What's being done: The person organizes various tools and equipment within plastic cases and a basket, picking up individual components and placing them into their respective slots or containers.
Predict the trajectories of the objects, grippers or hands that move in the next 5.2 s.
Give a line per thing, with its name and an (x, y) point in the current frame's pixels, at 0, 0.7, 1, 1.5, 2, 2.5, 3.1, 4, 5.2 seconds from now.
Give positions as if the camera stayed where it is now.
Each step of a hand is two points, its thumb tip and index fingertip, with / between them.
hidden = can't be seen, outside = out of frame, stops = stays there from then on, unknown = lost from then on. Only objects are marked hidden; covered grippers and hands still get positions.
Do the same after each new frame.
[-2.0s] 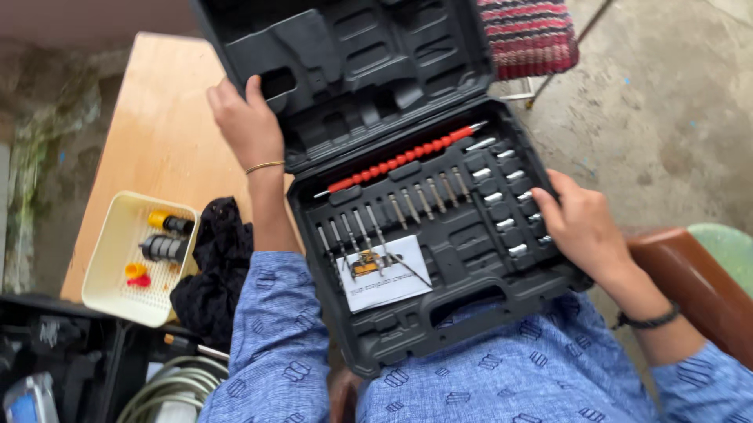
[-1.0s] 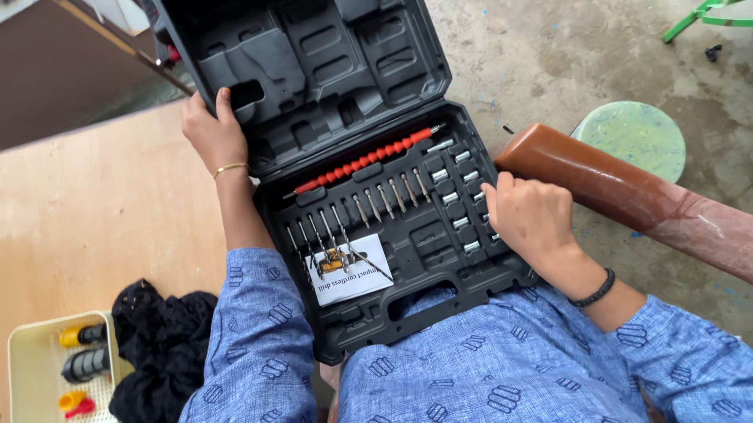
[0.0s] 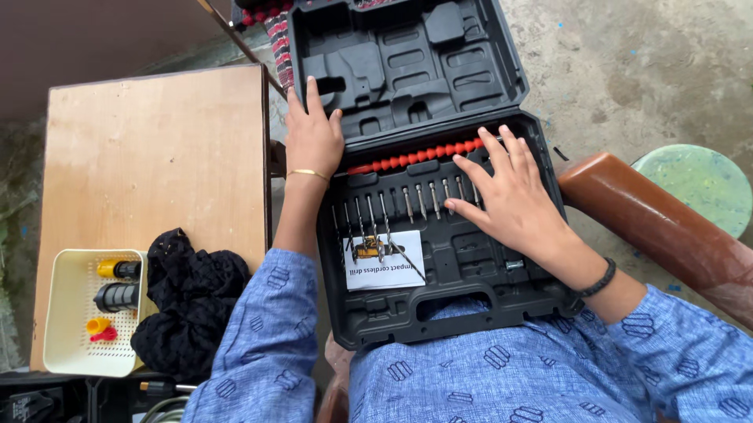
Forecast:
black drill bit tool case: (418, 135) (394, 155) (390, 153) (410, 146) (410, 146) (410, 146) (391, 158) (386, 165) (377, 178)
black cloth: (188, 305) (167, 316) (209, 291) (390, 232) (508, 139) (385, 101) (407, 99) (398, 109) (383, 134)
dark twist drill bit: (408, 261) (408, 261) (408, 261) (408, 261) (408, 261) (408, 261) (397, 281) (389, 234) (372, 247)
left hand: (334, 113)/(302, 78) (242, 298)/(212, 249) (209, 240)/(194, 229) (460, 179)/(449, 129) (334, 178)/(347, 138) (395, 148)/(362, 85) (380, 270)/(380, 269) (368, 229)/(378, 226) (373, 283)/(362, 239)
right hand: (451, 206)/(460, 157) (404, 243)/(402, 197) (404, 233)/(415, 180) (444, 241)/(473, 162) (547, 116)/(564, 76) (413, 99)/(417, 41) (435, 132)/(430, 60) (429, 142)/(434, 79) (428, 150)/(427, 97)

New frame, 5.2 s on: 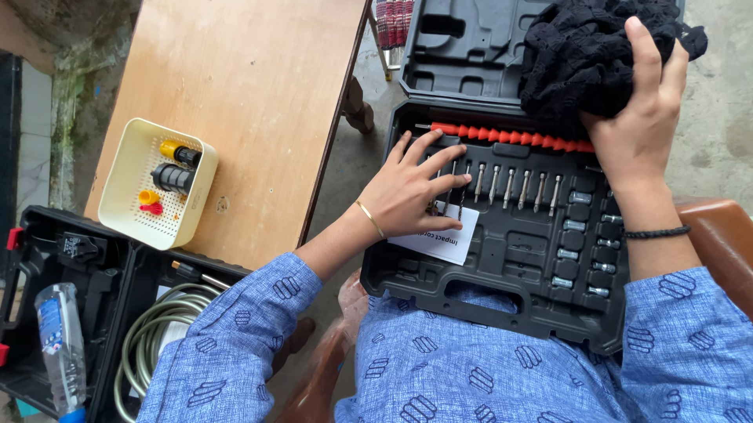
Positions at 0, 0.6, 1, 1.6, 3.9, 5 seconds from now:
black drill bit tool case: (518, 115) (511, 123) (491, 136) (347, 169) (336, 185) (335, 165)
black cloth: (588, 61) (597, 64) (564, 65) (386, 80) hidden hidden
left hand: (458, 226)/(464, 177) (423, 143)/(400, 100) (372, 150)/(370, 141) (273, 233)/(263, 218) (386, 245)/(357, 224) (392, 243)/(364, 216)
right hand: (584, 104)/(635, 32) (610, 111)/(659, 40) (579, 93)/(610, 46) (392, 98)/(388, 47) unknown

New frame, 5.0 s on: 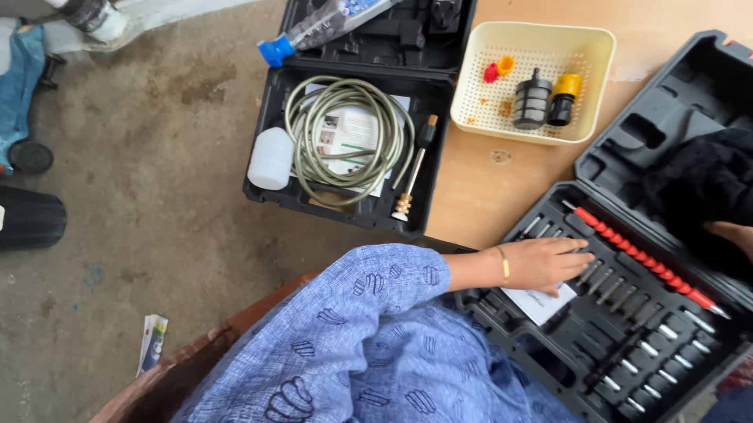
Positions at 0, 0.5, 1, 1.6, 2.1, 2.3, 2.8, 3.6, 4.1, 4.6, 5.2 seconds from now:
black drill bit tool case: (659, 235) (670, 222) (660, 222) (683, 219) (687, 206) (686, 207) (692, 208) stops
black cloth: hidden (730, 173) (617, 146) (491, 117) stops
left hand: (551, 296)/(580, 264) (569, 288)/(584, 259) (568, 270)/(586, 254) (578, 261)/(596, 244) (574, 268)/(596, 237) (576, 267)/(593, 241) (577, 277)/(577, 258) (573, 277)/(581, 259) (576, 269)/(574, 269) (575, 266)/(577, 266) (504, 165)/(531, 131)

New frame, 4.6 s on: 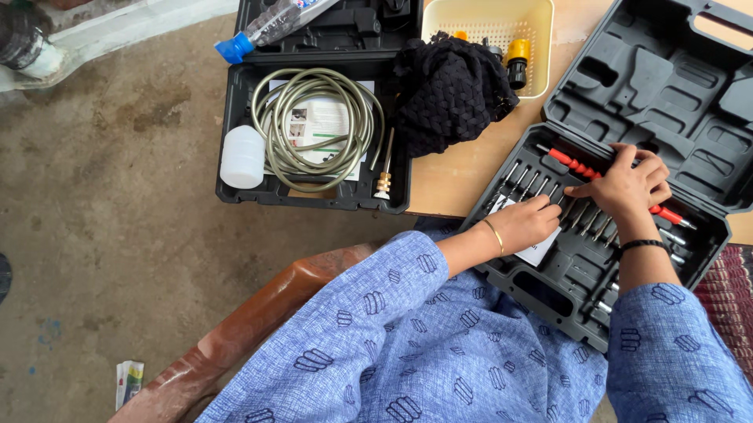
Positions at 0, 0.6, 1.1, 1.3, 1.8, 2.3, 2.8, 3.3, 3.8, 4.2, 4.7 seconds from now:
black drill bit tool case: (635, 168) (635, 169) (636, 172) (637, 167) (638, 172) (634, 169) (633, 164) (640, 167) (642, 155) (640, 150) (644, 157)
black cloth: (452, 94) (452, 94) (467, 90) (410, 53) (323, 70) (320, 81) stops
left hand: (539, 228)/(541, 228) (468, 137)/(490, 101) (440, 97)/(429, 69) (369, 41)/(343, 9) (360, 106)/(328, 63) (539, 225)/(549, 170) (542, 226)/(543, 177) (543, 231)/(545, 178) (506, 212)/(515, 170) (511, 202)/(522, 172) (494, 224)/(512, 194)
right hand: (566, 191)/(617, 148) (567, 191)/(618, 149) (568, 192)/(619, 151) (569, 192)/(620, 150) (569, 194)/(620, 151) (576, 196)/(618, 142) (595, 187)/(620, 148) (623, 190)/(665, 159) (630, 182)/(668, 150) (625, 178)/(662, 154) (632, 187)/(664, 162)

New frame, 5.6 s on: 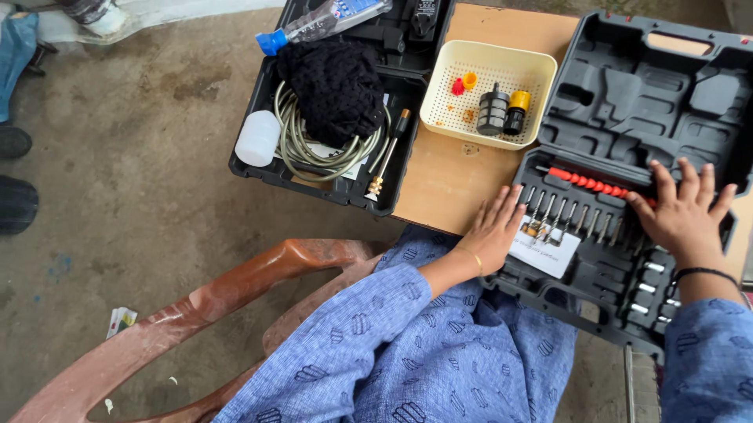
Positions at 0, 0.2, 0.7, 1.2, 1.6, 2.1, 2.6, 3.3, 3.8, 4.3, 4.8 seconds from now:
black drill bit tool case: (635, 170) (634, 160) (643, 165) stops
left hand: (500, 240)/(522, 206) (506, 237)/(531, 208) (492, 266)/(512, 236) (490, 275)/(512, 236) (493, 274)/(496, 264) (537, 241)/(536, 199) (522, 235)/(532, 197) (528, 239)/(544, 205) (523, 228)/(530, 205) (531, 231)/(549, 201) (541, 246)/(549, 197)
right hand: (628, 199)/(656, 163) (630, 185)/(659, 152) (631, 191)/(674, 154) (584, 213)/(620, 183) (565, 198)/(621, 171) (559, 203)/(630, 170) (559, 212)/(627, 179) (577, 243)/(631, 200) (574, 240)/(622, 210) (577, 240)/(613, 214) (576, 238)/(635, 209)

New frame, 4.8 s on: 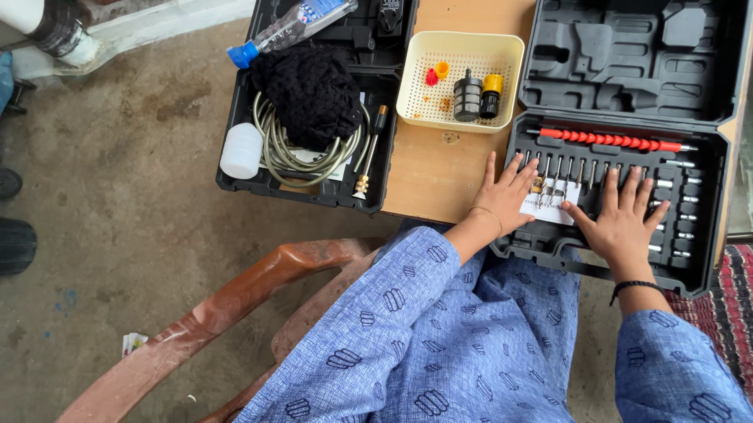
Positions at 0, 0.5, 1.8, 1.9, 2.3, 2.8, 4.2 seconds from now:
black drill bit tool case: (621, 121) (620, 113) (631, 100) (629, 98) (619, 109) stops
left hand: (531, 219)/(533, 170) (559, 263)/(543, 200) (571, 271)/(548, 200) (570, 271)/(546, 202) (568, 270)/(541, 202) (547, 259)/(538, 198) (423, 164)/(414, 146)
right hand: (564, 206)/(618, 170) (579, 198)/(617, 164) (609, 222)/(636, 192) (608, 226)/(636, 195) (614, 223)/(649, 194) (599, 220)/(631, 197) (459, 109)/(488, 74)

